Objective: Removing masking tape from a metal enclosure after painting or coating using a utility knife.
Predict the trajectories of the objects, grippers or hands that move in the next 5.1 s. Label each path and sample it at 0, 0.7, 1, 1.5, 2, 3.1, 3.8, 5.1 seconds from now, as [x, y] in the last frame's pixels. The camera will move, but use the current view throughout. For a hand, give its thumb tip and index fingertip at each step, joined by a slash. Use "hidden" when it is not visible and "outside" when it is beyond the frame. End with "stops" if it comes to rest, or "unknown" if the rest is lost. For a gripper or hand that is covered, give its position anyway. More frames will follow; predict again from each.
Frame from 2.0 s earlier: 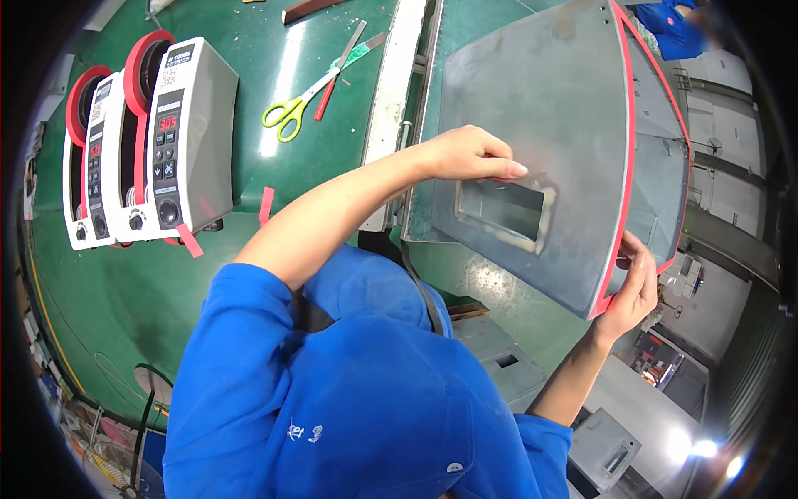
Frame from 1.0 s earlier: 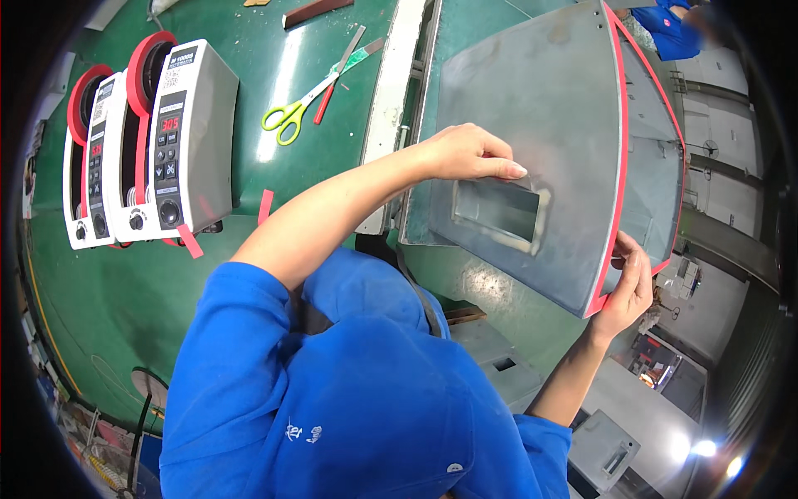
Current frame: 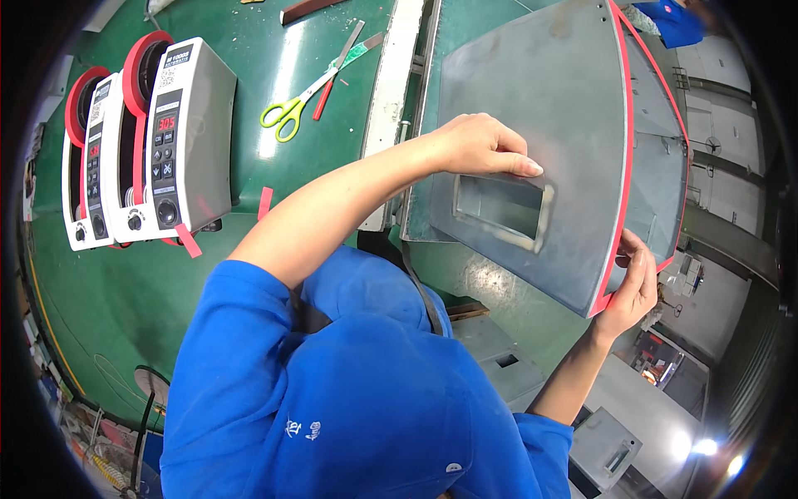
red utility knife: hidden hidden hidden hidden [500, 174] [475, 188] [510, 191] [480, 203]
left hand: [531, 172]/[508, 171] [495, 169]/[478, 176] [496, 167]/[477, 171] [500, 166]/[483, 170] [496, 170]/[489, 172] [499, 194]/[489, 180] [527, 199]/[520, 181] [489, 216]/[486, 194]

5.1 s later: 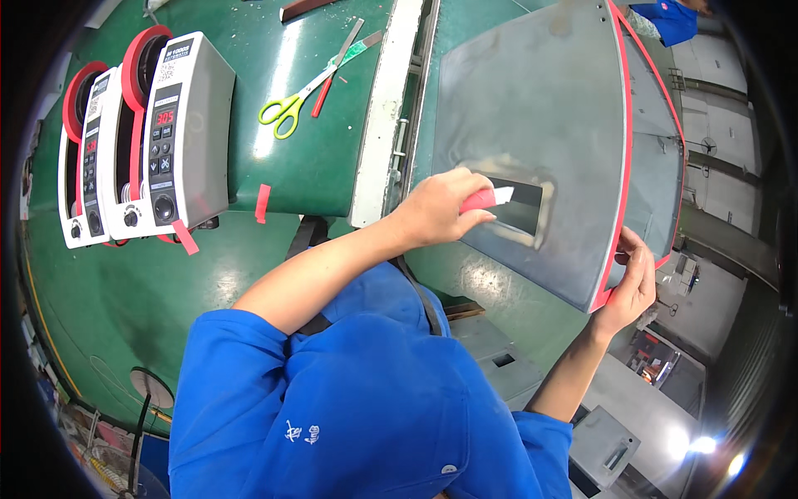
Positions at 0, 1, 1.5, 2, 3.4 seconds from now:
red utility knife: [480, 200] [482, 169] [504, 189] [526, 186] [528, 184]
left hand: [489, 212]/[486, 191] [487, 175]/[494, 171] [507, 198]/[494, 188] [523, 191]/[502, 183] [522, 191]/[498, 187]

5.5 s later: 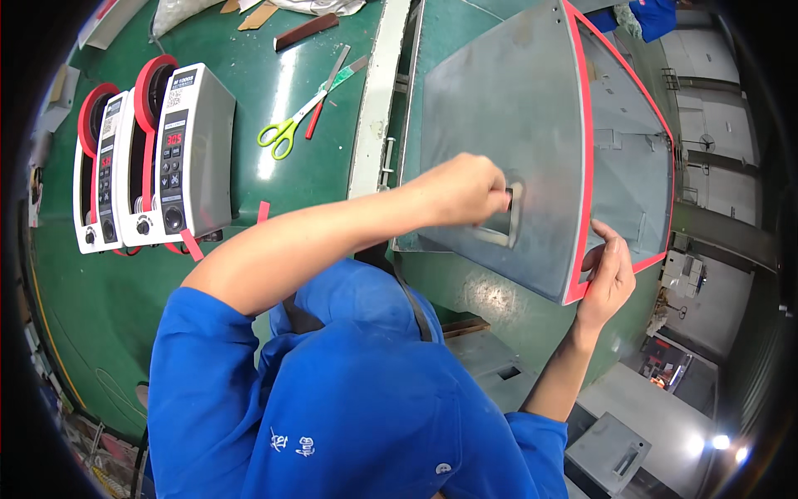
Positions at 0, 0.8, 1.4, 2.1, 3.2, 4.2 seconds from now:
red utility knife: [506, 195] [471, 197] [487, 224] [468, 231] [476, 240] [488, 248]
left hand: [506, 200]/[493, 205] [481, 196]/[469, 204] [500, 232]/[507, 234] [475, 237]/[459, 243] [485, 230]/[463, 254] [485, 242]/[489, 249]
right hand: [617, 241]/[596, 223] [617, 241]/[596, 225] [619, 240]/[599, 224] [619, 245]/[598, 230] [625, 256]/[603, 244] [634, 275]/[622, 266]

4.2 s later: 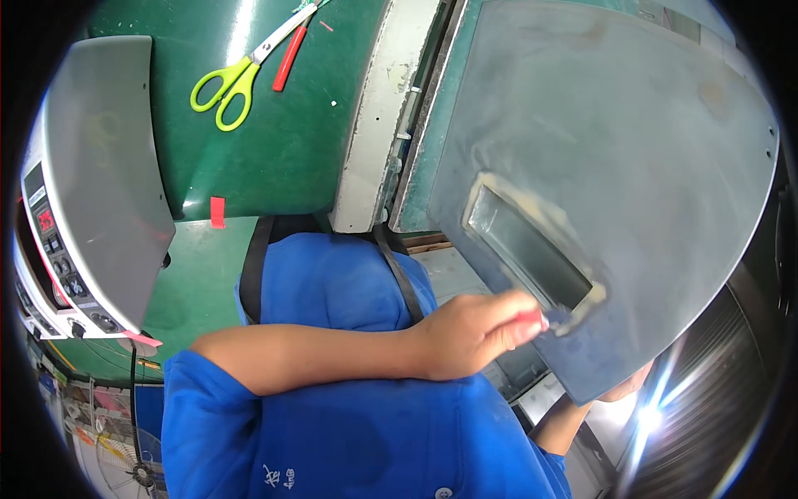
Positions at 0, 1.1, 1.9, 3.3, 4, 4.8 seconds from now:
red utility knife: [530, 319] hidden hidden [406, 157] [292, 127] [292, 127]
flat metal file with red handle: [307, 22] [307, 22] [307, 22] [307, 22] outside [414, 283]
left hand: [533, 327]/[531, 318] [561, 324]/[542, 330] [568, 303]/[542, 326] [406, 164]/[414, 151] [272, 41]/[261, 38] [410, 287]/[425, 270]

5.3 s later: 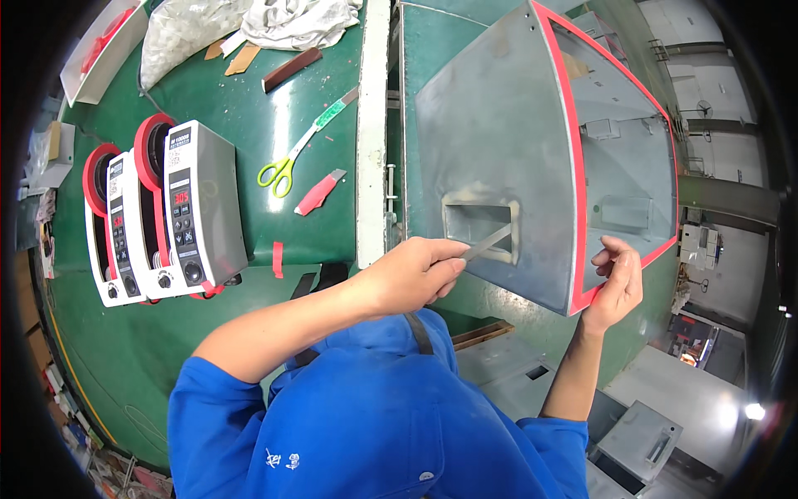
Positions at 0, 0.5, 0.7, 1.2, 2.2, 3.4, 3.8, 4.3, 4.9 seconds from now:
flat metal file with red handle: [461, 258] [467, 264] [468, 264] [467, 268] [464, 245] [437, 213] [444, 218] [423, 219] [493, 251]
left hand: [462, 264]/[471, 271] [467, 266]/[470, 282] [469, 261]/[474, 274] [469, 275]/[474, 289] [466, 249]/[469, 266] [468, 211]/[462, 229] [469, 216]/[462, 232] [435, 225]/[438, 240] [497, 248]/[509, 253]

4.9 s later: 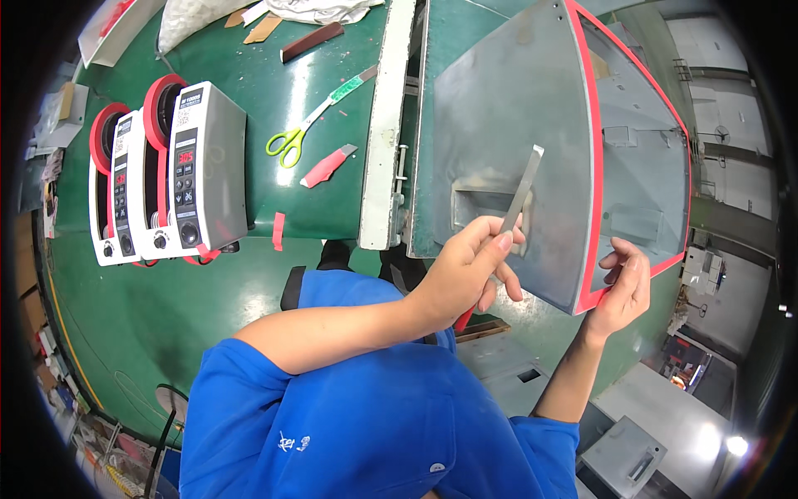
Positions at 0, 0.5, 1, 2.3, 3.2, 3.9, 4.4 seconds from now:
flat metal file with red handle: [503, 237] [499, 219] [491, 245] [473, 257] [463, 268] [466, 267] [440, 203]
left hand: [506, 235]/[518, 242] [500, 214]/[517, 221] [488, 251]/[504, 257] [482, 254]/[498, 261] [477, 259]/[489, 269] [484, 257]/[495, 268] [466, 202]/[469, 219]

